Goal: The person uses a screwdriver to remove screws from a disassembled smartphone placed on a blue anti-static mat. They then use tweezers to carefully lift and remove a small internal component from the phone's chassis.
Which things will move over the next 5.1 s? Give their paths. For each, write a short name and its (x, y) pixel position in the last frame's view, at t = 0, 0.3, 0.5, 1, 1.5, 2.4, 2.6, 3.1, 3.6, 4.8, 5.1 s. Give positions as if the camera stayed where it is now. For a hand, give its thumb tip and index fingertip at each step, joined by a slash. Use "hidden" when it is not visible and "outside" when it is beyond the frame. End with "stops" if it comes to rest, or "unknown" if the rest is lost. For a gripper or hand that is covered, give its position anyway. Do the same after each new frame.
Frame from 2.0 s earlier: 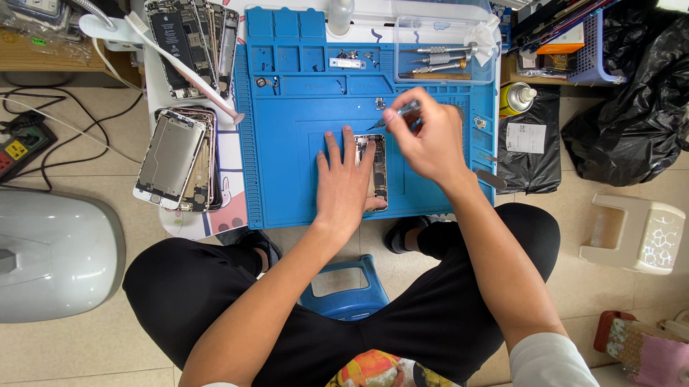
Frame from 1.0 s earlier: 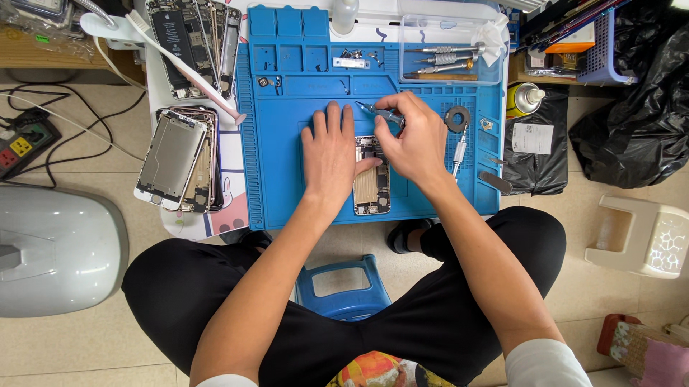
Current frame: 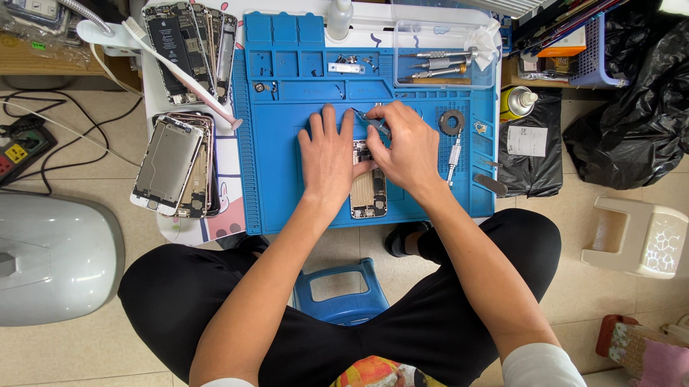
blue and silver precision screwdriver: (375, 124) (376, 124) (375, 124) (403, 103) (430, 101) (407, 129) (400, 130) (399, 131) stops
left hand: (372, 169)/(348, 115) (374, 168)/(347, 114) (373, 170)/(347, 114) (377, 168)/(347, 114) (379, 167)/(347, 116) (379, 194)/(367, 150) stops
right hand: (371, 125)/(369, 117) (371, 126)/(368, 117) (371, 125)/(368, 117) (399, 108)/(397, 98) (423, 94)/(419, 90) (393, 128)/(402, 127) (386, 129)/(393, 130) (386, 132)/(392, 130) (386, 136)/(391, 127) (390, 137)/(394, 128) (384, 139)/(388, 129)

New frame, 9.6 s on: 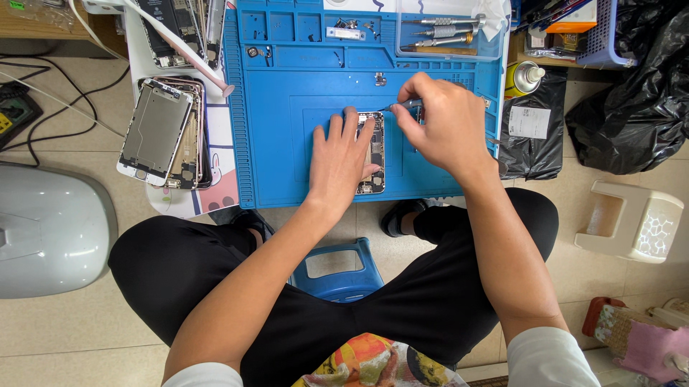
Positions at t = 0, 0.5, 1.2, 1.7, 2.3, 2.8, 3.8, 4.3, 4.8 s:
blue and silver precision screwdriver: (409, 104) (412, 99) (415, 94) (398, 91) (377, 98) (374, 99) (366, 101) stops
left hand: (377, 171)/(369, 121) (377, 170)/(371, 116) (371, 181)/(349, 126) (376, 180)/(352, 124) (377, 179)/(350, 124) (377, 179)/(349, 126) (375, 180)/(350, 128) (376, 179)/(349, 122) (379, 180)/(352, 119)
right hand: (399, 108)/(404, 104) (400, 102)/(411, 96) (403, 96)/(412, 94) (388, 87)/(401, 88) (363, 97)/(375, 97) (360, 96)/(371, 96) (359, 95)/(359, 89) stops

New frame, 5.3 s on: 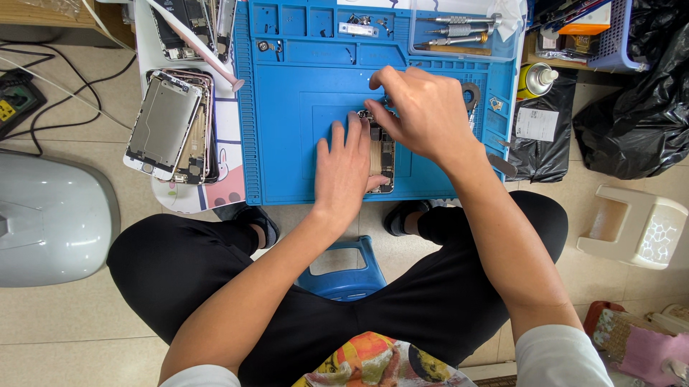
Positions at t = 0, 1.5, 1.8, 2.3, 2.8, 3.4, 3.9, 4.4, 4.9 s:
right hand: (371, 99)/(379, 87) (371, 102)/(380, 92) (369, 107)/(380, 93) (372, 102)/(381, 87) (383, 106)/(382, 94) (369, 85)/(384, 84) (385, 108)/(373, 98) (379, 103)/(372, 79) (366, 99)/(382, 86)

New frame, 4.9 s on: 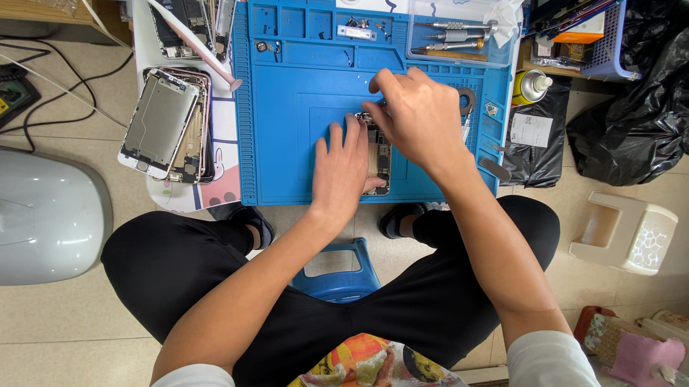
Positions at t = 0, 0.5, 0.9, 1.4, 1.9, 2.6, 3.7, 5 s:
right hand: (363, 102)/(379, 89) (374, 109)/(374, 95) (384, 110)/(374, 100) (386, 111)/(370, 96) (373, 111)/(375, 95) (385, 113)/(376, 99) (371, 100)/(378, 92) (368, 96)/(376, 95)

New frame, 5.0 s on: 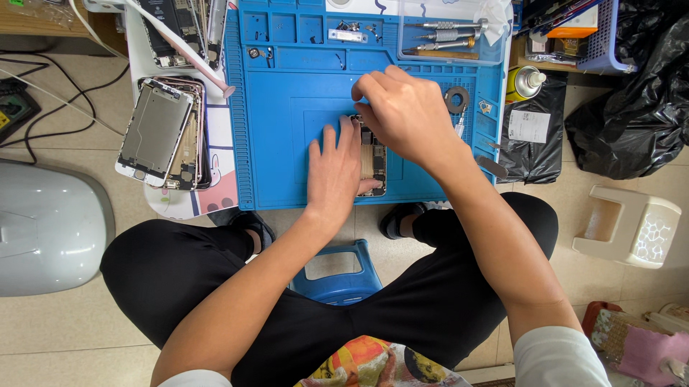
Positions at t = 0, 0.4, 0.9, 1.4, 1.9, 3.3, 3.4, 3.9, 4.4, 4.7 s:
blue and silver precision screwdriver: (366, 103) (371, 109) (370, 105) (363, 110) (370, 110) (385, 85) (384, 79) (338, 89) (325, 87) (325, 88)
left hand: (377, 182)/(350, 120) (378, 183)/(349, 123) (378, 182)/(350, 120) (375, 186)/(352, 126) (377, 184)/(350, 121) (375, 185)/(351, 118) (374, 182)/(350, 121) (335, 142)/(294, 98) (338, 146)/(293, 98) (337, 139)/(294, 93)
right hand: (358, 98)/(367, 97) (366, 105)/(366, 97) (357, 107)/(369, 93) (362, 113)/(361, 104) (374, 111)/(362, 102) (372, 86)/(382, 83) (372, 72)/(382, 80) (341, 90)/(339, 79) (334, 88)/(331, 80) (333, 91)/(329, 85)

